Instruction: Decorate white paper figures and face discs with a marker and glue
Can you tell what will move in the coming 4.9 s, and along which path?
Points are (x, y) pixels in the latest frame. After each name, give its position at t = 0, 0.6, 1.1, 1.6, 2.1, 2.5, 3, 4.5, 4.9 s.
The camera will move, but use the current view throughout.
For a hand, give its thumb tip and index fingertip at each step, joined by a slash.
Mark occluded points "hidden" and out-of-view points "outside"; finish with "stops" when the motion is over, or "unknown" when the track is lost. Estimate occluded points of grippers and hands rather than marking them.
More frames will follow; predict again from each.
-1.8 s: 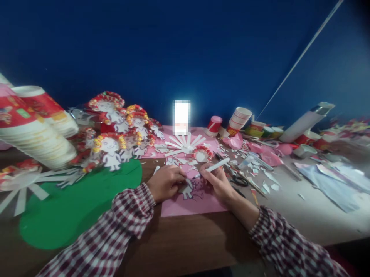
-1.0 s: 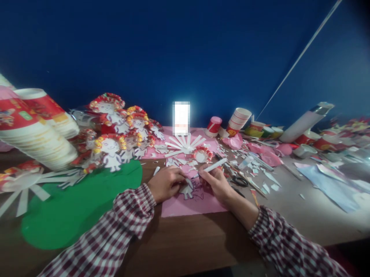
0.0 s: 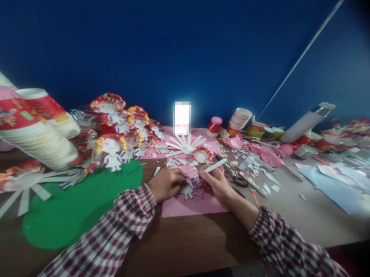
white marker pen: (215, 165) (215, 166) (215, 166) (215, 166) (215, 166) (214, 165) (214, 166) (216, 172) (214, 174)
left hand: (180, 184)/(189, 185) (180, 184)/(189, 185) (181, 184)/(189, 185) (181, 184)/(189, 185) (181, 184)/(189, 185) (181, 184)/(189, 185) (180, 184)/(189, 185) (229, 261)/(215, 226) (219, 250)/(203, 219)
right hand: (199, 170)/(202, 176) (199, 171)/(201, 174) (199, 171)/(201, 175) (199, 171)/(201, 175) (199, 171)/(201, 175) (199, 171)/(201, 175) (199, 172)/(201, 175) (197, 178)/(198, 179) (196, 181)/(197, 181)

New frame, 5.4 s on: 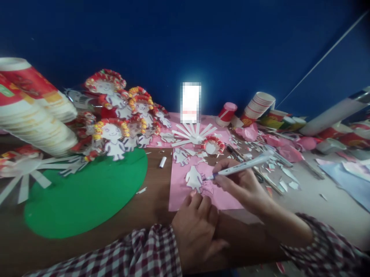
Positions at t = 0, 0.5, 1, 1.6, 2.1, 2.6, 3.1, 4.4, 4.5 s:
white marker pen: (240, 167) (213, 172) (213, 172) (211, 173) (210, 174) (208, 175) (208, 174) (212, 170) (212, 170)
left hand: (231, 251)/(212, 212) (231, 243)/(214, 215) (206, 229)/(196, 201) (210, 227)/(197, 196) (209, 227)/(196, 197) (209, 227)/(196, 198) (209, 226)/(196, 197) stops
right hand: (213, 177)/(214, 174) (195, 179)/(196, 180) (196, 177)/(196, 179) (196, 179)/(196, 180) (195, 181)/(193, 181) (194, 182)/(192, 181) (195, 181)/(194, 181) (196, 177)/(197, 179) (197, 176)/(197, 179)

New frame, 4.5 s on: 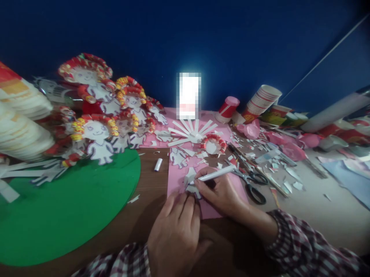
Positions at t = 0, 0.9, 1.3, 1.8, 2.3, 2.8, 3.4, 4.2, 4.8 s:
left hand: (213, 239)/(198, 202) (212, 237)/(198, 202) (213, 239)/(198, 202) (213, 238)/(198, 202) (212, 238)/(197, 202) (211, 237)/(197, 203) (213, 239)/(198, 203) (207, 233)/(194, 202) (207, 232)/(195, 202)
right hand: (197, 181)/(198, 184) (197, 179)/(197, 181) (197, 180)/(197, 182) (197, 178)/(196, 178) (197, 183)/(196, 185) (195, 185)/(194, 185) (197, 179)/(197, 181) (196, 179)/(197, 181) (201, 176)/(201, 174)

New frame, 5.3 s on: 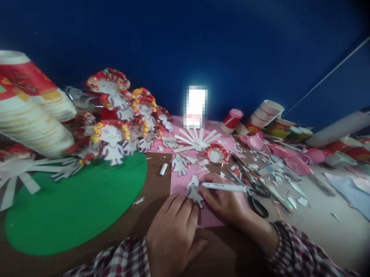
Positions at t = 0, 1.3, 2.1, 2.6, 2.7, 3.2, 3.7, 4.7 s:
white marker pen: (223, 187) (216, 181) (216, 181) (216, 180) (216, 181) (214, 182) (237, 184) (231, 175)
left hand: (207, 239)/(198, 207) (208, 239)/(199, 207) (209, 239)/(200, 206) (209, 240)/(199, 206) (209, 240)/(199, 206) (209, 240)/(199, 205) (210, 238)/(198, 209) (185, 174)/(184, 175)
right hand: (202, 187)/(200, 186) (199, 186)/(199, 187) (198, 186)/(198, 186) (199, 185)/(199, 186) (199, 185)/(199, 186) (198, 187)/(198, 189) (209, 182)/(208, 178) (210, 179)/(210, 179)

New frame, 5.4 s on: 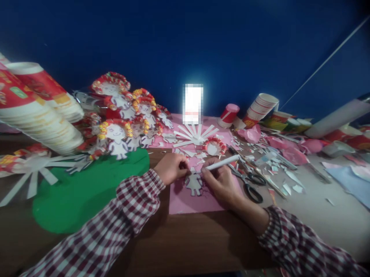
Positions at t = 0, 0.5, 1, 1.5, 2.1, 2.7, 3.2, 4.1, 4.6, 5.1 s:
white marker pen: (221, 163) (214, 169) (213, 169) (214, 168) (217, 166) (213, 169) stops
right hand: (203, 169)/(205, 171) (198, 175)/(201, 178) stops

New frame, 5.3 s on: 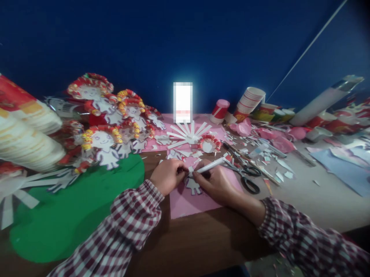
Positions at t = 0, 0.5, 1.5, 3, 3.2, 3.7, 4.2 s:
white marker pen: (209, 166) (209, 167) (209, 167) (208, 168) (207, 168) (209, 168) (230, 157)
right hand: (195, 173)/(198, 177) (194, 174)/(197, 178) (193, 174)/(196, 178) (193, 176)/(195, 180) (192, 177)/(193, 180) (193, 177)/(195, 179) (210, 163)/(210, 163)

